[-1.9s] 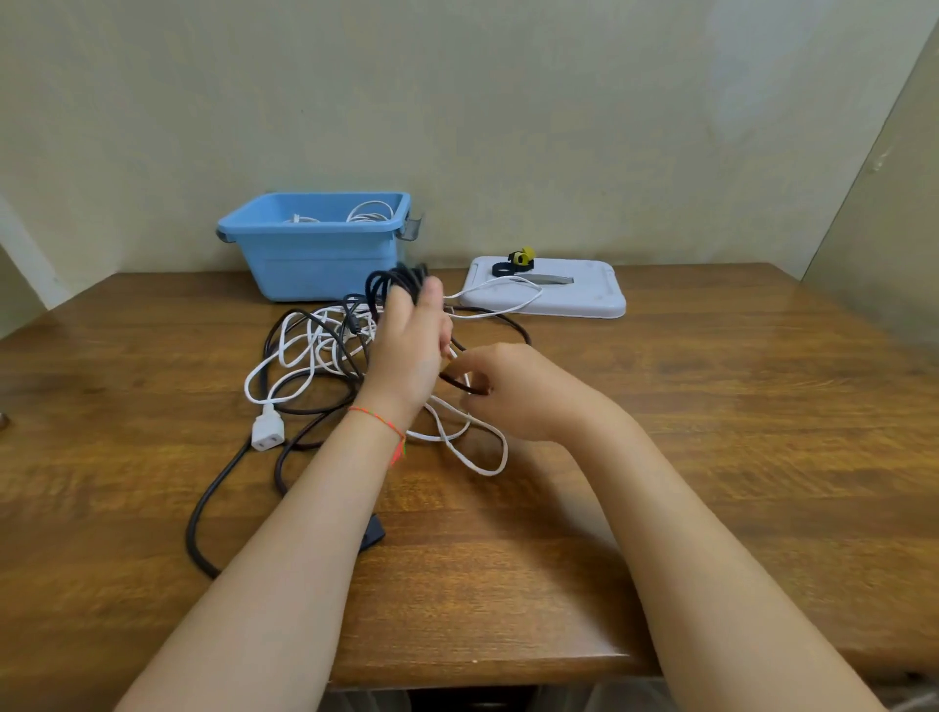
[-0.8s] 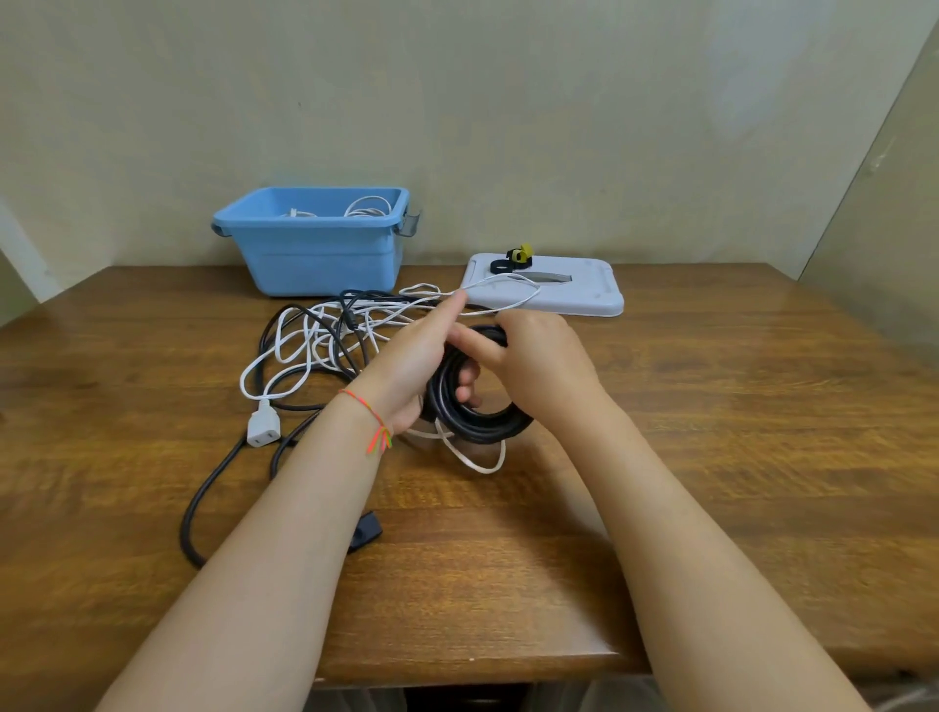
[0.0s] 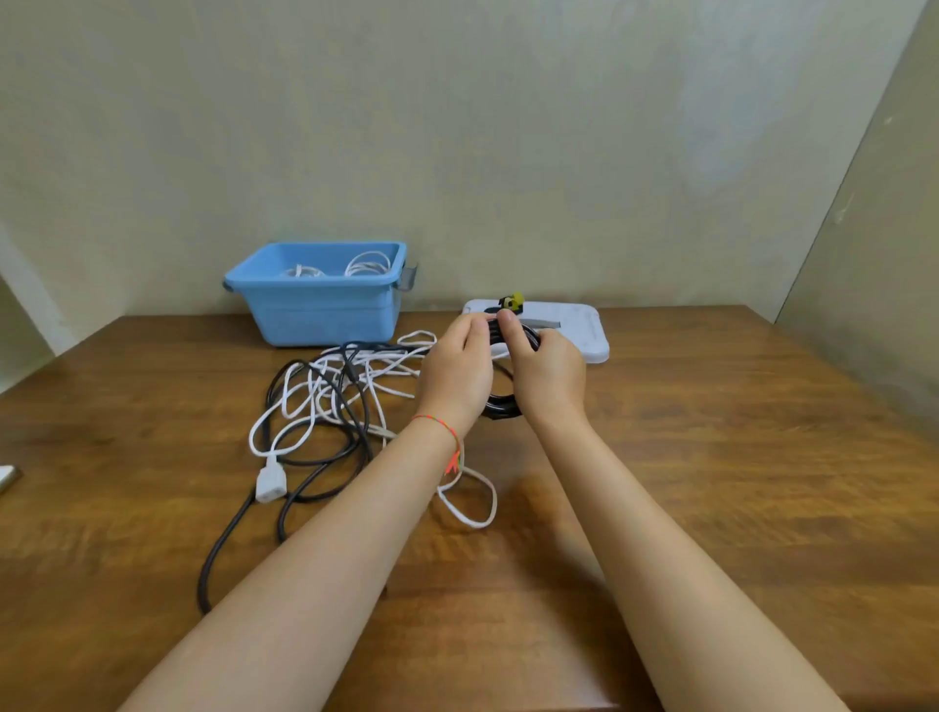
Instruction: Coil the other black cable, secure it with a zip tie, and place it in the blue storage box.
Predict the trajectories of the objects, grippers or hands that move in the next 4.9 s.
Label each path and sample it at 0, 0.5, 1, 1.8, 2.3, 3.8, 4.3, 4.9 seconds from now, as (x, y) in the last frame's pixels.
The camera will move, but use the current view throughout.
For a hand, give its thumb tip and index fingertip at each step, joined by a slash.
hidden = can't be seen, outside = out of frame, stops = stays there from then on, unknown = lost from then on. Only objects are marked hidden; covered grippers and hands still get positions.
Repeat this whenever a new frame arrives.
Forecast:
black USB cable: (502, 367) (480, 337) (477, 366) (477, 384) (460, 428) (446, 415) stops
yellow cable tie strap: (515, 301) (515, 301) (510, 303) (506, 307) (472, 358) (482, 372) (468, 373) (450, 375)
left hand: (483, 310)/(509, 316) (473, 287)/(470, 322) (472, 325)/(468, 336) (476, 320)/(492, 339) (473, 366)/(478, 378) (432, 354)/(445, 365) (441, 347)/(457, 365) (437, 347)/(444, 376)
right hand: (510, 305)/(521, 358) (540, 292)/(534, 310) (514, 295)/(520, 298) (511, 310)/(503, 319) (486, 367)/(473, 368) (473, 369)/(467, 378) (497, 358)/(485, 359) (463, 383)/(454, 376)

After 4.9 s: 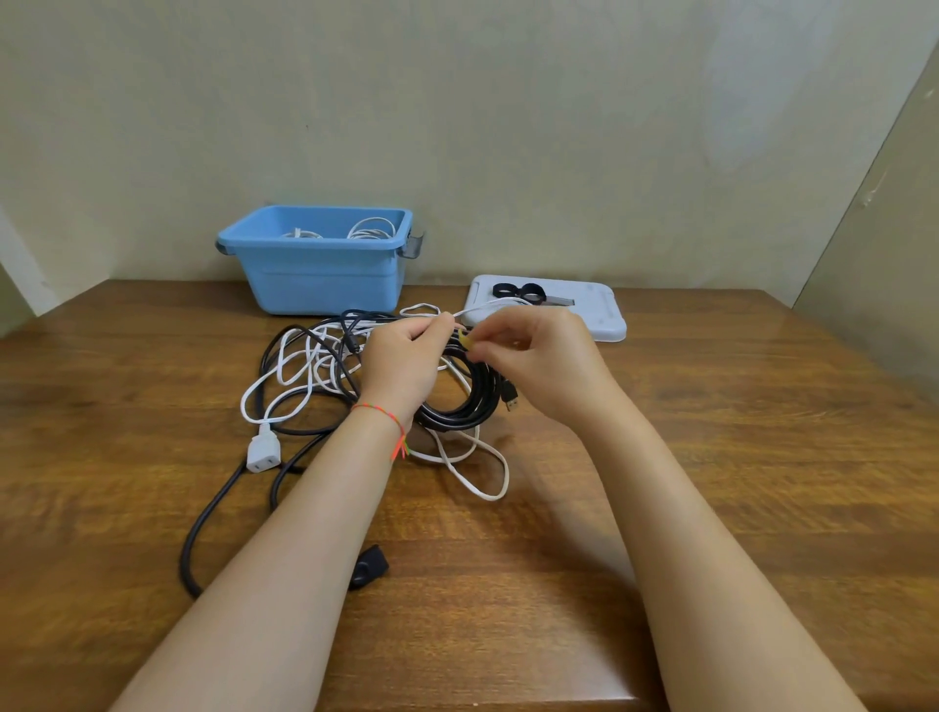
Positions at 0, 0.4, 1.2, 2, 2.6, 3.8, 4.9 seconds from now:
black USB cable: (459, 386) (467, 395) (481, 396) (487, 406) (474, 397) (488, 408) (488, 403)
yellow cable tie strap: (464, 338) hidden hidden hidden (512, 358) (520, 310) (500, 329)
left hand: (448, 310)/(453, 344) (463, 315)/(479, 343) (482, 327)/(496, 339) (493, 353)/(500, 339) (475, 353)/(486, 335) (501, 361)/(506, 347) (491, 351)/(503, 344)
right hand: (476, 348)/(467, 341) (477, 356)/(492, 345) (493, 357)/(501, 332) (474, 366)/(525, 365) (481, 365)/(504, 362) (509, 324)/(525, 294) (495, 330)/(492, 328)

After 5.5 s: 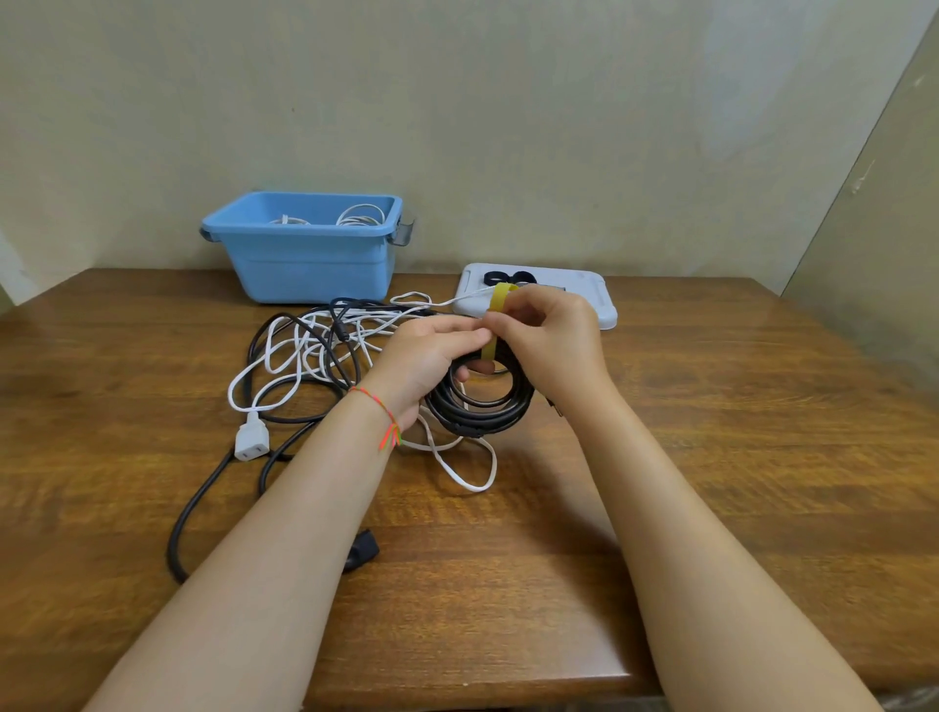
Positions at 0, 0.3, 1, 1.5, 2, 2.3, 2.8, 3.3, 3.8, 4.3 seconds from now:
black USB cable: (480, 389) (478, 388) (473, 389) (480, 392) (484, 391) (475, 384) (464, 383) (471, 393) (474, 387) (451, 379)
yellow cable tie strap: (496, 314) (497, 320) (483, 346) (481, 360) (486, 355) (477, 349) (462, 343) (480, 347) (479, 344) (461, 342)
left hand: (485, 336)/(492, 329) (484, 336)/(487, 332) (479, 332)/(475, 330) (482, 329)/(480, 327) (488, 325)/(494, 332) (478, 327)/(484, 336) (458, 321)/(467, 332) (481, 335)/(489, 334) (471, 351)/(481, 333) (446, 333)/(455, 337)
right hand: (487, 313)/(495, 313) (489, 319)/(500, 323) (484, 313)/(481, 342) (491, 305)/(499, 357) (491, 309)/(489, 366) (512, 294)/(505, 326) (457, 359)/(468, 353) (477, 334)/(484, 332) (480, 329)/(479, 328) (450, 343)/(461, 326)

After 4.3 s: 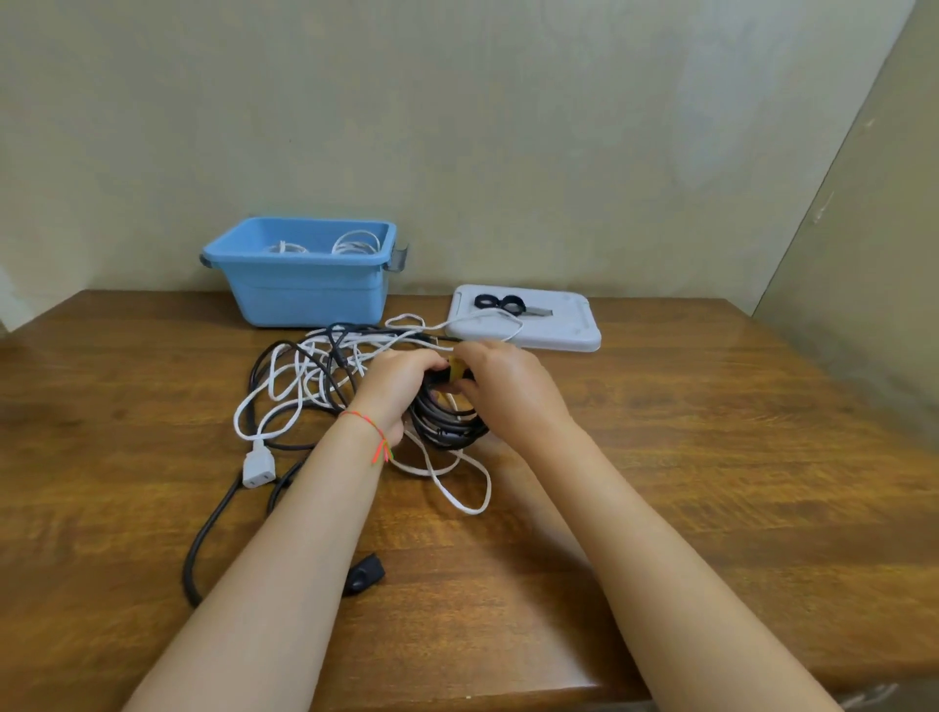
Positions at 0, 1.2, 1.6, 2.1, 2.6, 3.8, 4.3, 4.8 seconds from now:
black USB cable: (449, 410) (331, 228) (357, 256) (351, 256) stops
yellow cable tie strap: (456, 370) hidden hidden hidden (365, 251) hidden hidden hidden
white extension cable: (320, 373) (320, 373) (320, 373) (320, 373) (320, 373) (422, 394) (468, 389) (468, 371)
left hand: (442, 362)/(451, 366) (274, 215)/(272, 198) (336, 249)/(335, 271) (347, 228)/(354, 243) (423, 386)/(427, 360) (413, 370)/(397, 339) (453, 396)/(459, 369) (460, 363)/(452, 385)
right hand: (446, 373)/(456, 356) (362, 223)/(367, 214) (370, 244)/(380, 232) (400, 218)/(399, 232) (437, 403)/(447, 398) (531, 331)/(526, 335) (522, 395)/(518, 390) (583, 314)/(584, 344)

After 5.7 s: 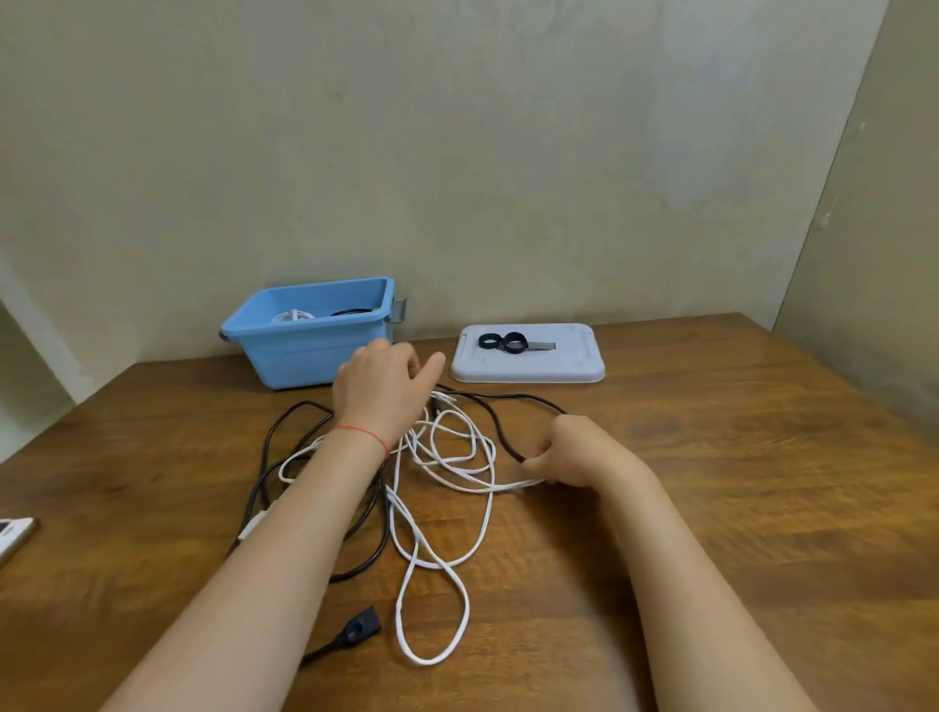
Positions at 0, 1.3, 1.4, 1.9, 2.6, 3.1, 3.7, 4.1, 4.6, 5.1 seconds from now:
black extension cable with ferrite bead: (440, 389) (409, 296) (416, 306) (423, 316) (424, 374) (413, 366) (437, 318) (442, 333) (423, 278) (429, 323)
white extension cable: (448, 462) (430, 481) stops
left hand: (457, 364)/(431, 373) (348, 359)/(351, 372) (327, 347)/(332, 367) (370, 336)/(373, 340) (393, 346)/(392, 354) (393, 362)/(400, 356) (409, 361)/(382, 315) (383, 332)/(391, 347) (412, 287)/(395, 320) (425, 311)/(429, 332)
right hand: (525, 467)/(545, 473) (512, 236)/(498, 265) (548, 265)/(531, 277) (455, 275)/(494, 318) (415, 340)/(434, 296) (429, 377)/(429, 397) (484, 318)/(472, 336) (543, 304)/(548, 331) (469, 296)/(457, 319) (488, 352)/(490, 360)

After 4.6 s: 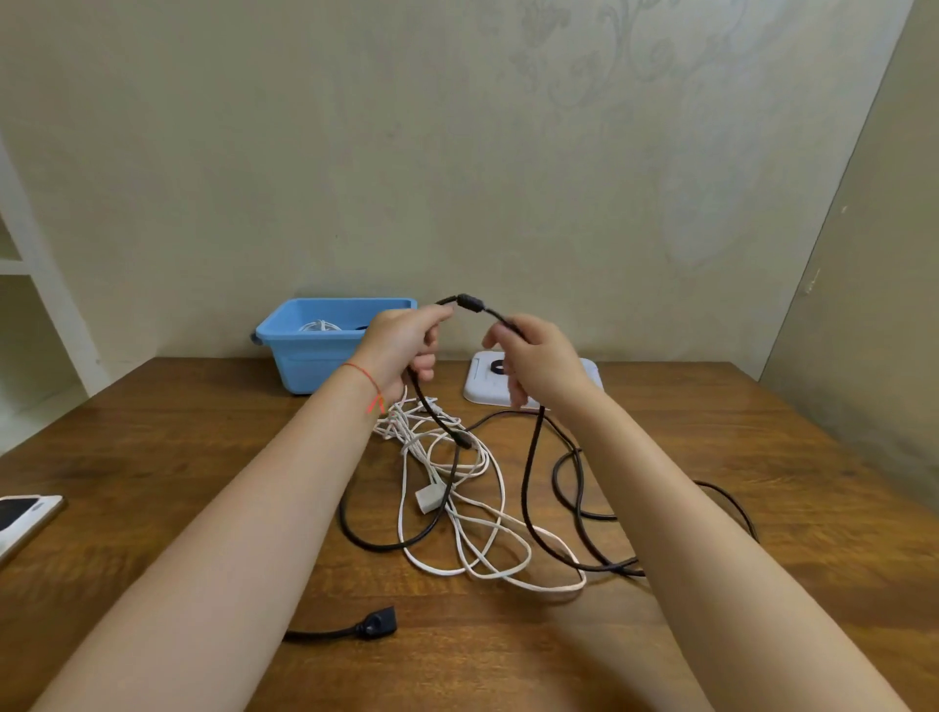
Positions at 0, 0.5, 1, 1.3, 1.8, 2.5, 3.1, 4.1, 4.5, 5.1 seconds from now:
black extension cable with ferrite bead: (472, 305) (468, 346) (459, 350) (480, 402) (475, 367) (437, 343) (460, 386) (479, 382) (433, 357) (462, 376)
left hand: (456, 312)/(441, 339) (463, 334)/(467, 353) (479, 351)/(479, 373) (489, 367)/(476, 407) (457, 322)/(467, 353) (399, 316)/(409, 325) (473, 353)/(474, 375) (464, 331)/(442, 361) (380, 333)/(387, 347) (470, 343)/(464, 374)
right hand: (506, 325)/(493, 344) (510, 377)/(512, 383) (482, 399)/(475, 401) (502, 381)/(502, 387) (502, 299)/(498, 330) (564, 353)/(555, 358) (458, 379)/(475, 370) (490, 334)/(501, 340) (542, 366)/(533, 368) (468, 401)/(447, 389)

